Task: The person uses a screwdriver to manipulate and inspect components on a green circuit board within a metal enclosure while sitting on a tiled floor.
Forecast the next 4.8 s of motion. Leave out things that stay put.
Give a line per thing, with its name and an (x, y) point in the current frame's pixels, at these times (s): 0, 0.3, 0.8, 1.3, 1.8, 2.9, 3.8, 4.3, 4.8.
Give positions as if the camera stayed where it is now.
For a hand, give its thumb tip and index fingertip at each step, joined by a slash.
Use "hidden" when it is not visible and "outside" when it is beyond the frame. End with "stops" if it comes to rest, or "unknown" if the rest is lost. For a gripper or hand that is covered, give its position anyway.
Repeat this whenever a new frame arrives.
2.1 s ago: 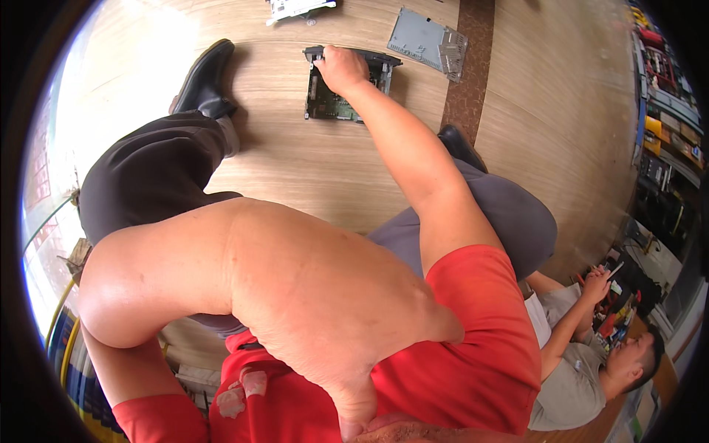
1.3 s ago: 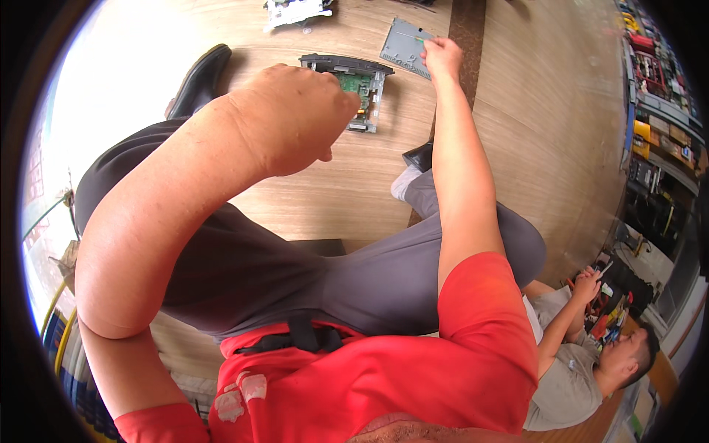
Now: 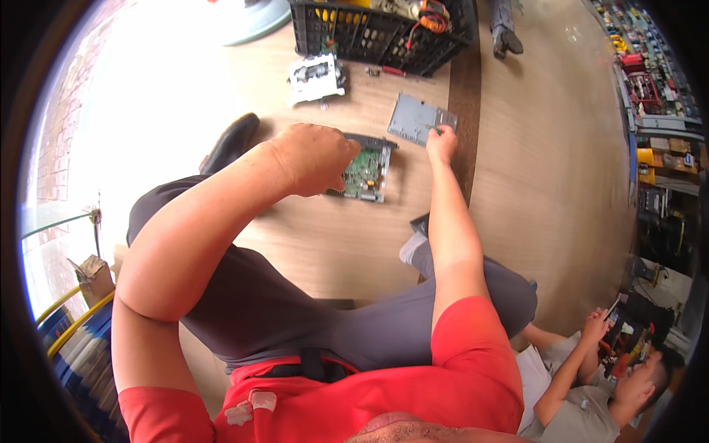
green-handled screwdriver: (435, 130) (413, 93) (387, 85) (386, 85) (460, 52) (502, 78) (514, 90) (521, 109) (510, 115)
left hand: (334, 183)/(340, 157) (329, 116)/(325, 101) (343, 103)/(332, 84) (334, 92)/(334, 92) (380, 94)/(378, 89) (392, 100)/(396, 93) (408, 121)/(414, 104) (411, 129)/(430, 91) (406, 125)/(436, 86)
right hand: (433, 128)/(438, 127) (420, 96)/(425, 93) (402, 93)/(403, 87) (399, 88)/(401, 82) (487, 55)/(481, 47) (520, 72)/(528, 48) (529, 82)/(529, 66) (540, 104)/(550, 76) (521, 118)/(534, 87)

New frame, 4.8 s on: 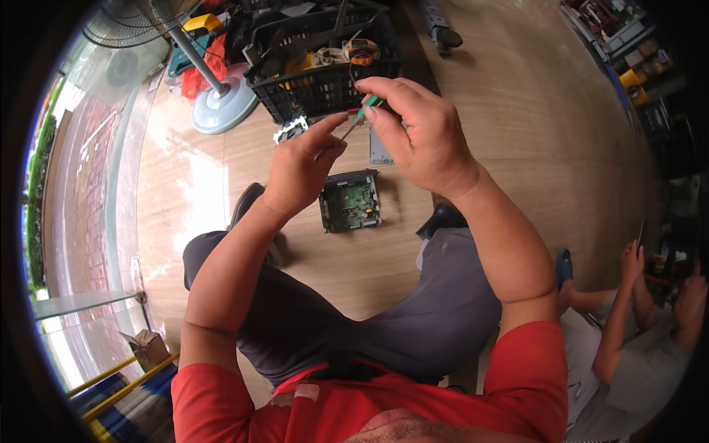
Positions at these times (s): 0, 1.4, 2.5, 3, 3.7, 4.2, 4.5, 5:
left hand: (339, 152)/(344, 117) (337, 148)/(337, 129) (340, 150)/(341, 128) (342, 152)/(340, 148) (336, 142)/(338, 129) (337, 144)/(334, 140) stops

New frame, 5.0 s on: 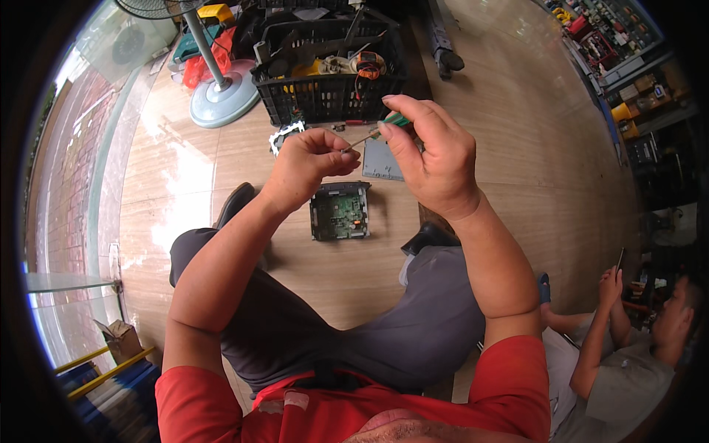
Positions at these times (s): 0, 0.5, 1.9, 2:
green-handled screwdriver: (377, 132) (371, 136) (356, 159) (356, 168)
left hand: (348, 154)/(345, 152) (350, 159)/(348, 160) (314, 144)/(313, 131) (315, 141)/(314, 132)
right hand: (389, 125)/(394, 101) (379, 136)/(381, 106) (361, 159)/(365, 143) (358, 167)/(360, 153)

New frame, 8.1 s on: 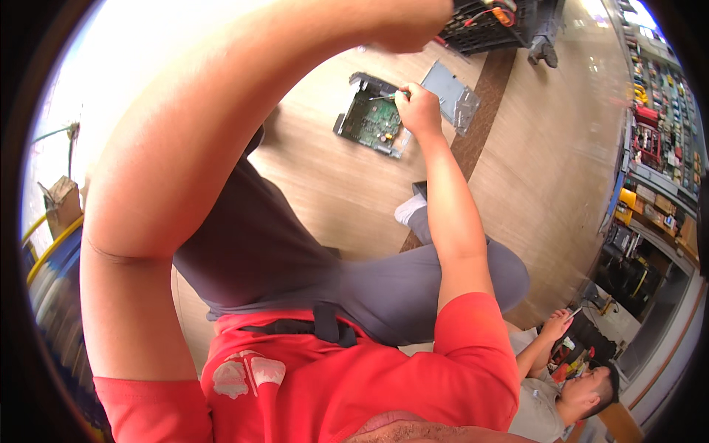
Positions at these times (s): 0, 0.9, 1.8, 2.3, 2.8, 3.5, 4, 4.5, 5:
green-handled screwdriver: (393, 96) (496, 79) (544, 89) (541, 89) (537, 88) (532, 83) (529, 80) stops
right hand: (398, 93)/(402, 89) (507, 88)/(512, 78) (558, 102)/(570, 85) (549, 103)/(571, 83) (540, 98)/(573, 76) unknown

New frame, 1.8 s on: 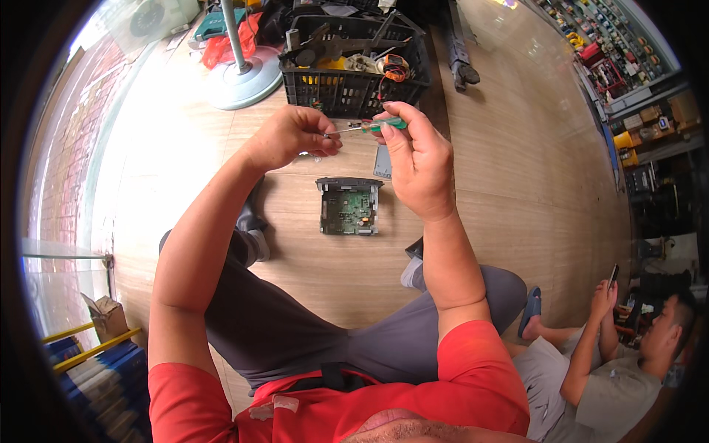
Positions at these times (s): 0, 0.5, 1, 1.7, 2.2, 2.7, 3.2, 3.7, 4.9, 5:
green-handled screwdriver: (371, 127) (364, 130) (361, 132) (359, 131) (357, 130) (354, 132) (354, 132) (355, 133) (352, 182) (355, 187)
left hand: (333, 143)/(334, 140) (331, 146)/(333, 144) (332, 150)/(334, 146) (331, 145)/(324, 135) (330, 144)/(322, 135) (329, 145)/(321, 136) (331, 146)/(325, 138) (331, 148)/(326, 140) (309, 162)/(302, 152) (310, 162)/(302, 150)
right hand: (387, 126)/(387, 109) (379, 133)/(380, 109) (373, 135)/(374, 105) unknown

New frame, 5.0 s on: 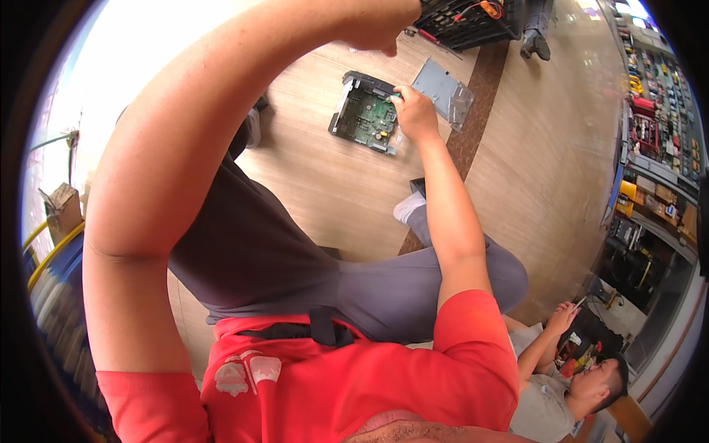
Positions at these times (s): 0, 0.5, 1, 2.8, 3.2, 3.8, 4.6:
green-handled screwdriver: (393, 97) (386, 106) (379, 106) hidden (376, 106) (376, 106) hidden
right hand: (393, 97)/(396, 89) (381, 107)/(385, 101) (376, 109)/(379, 101) unknown

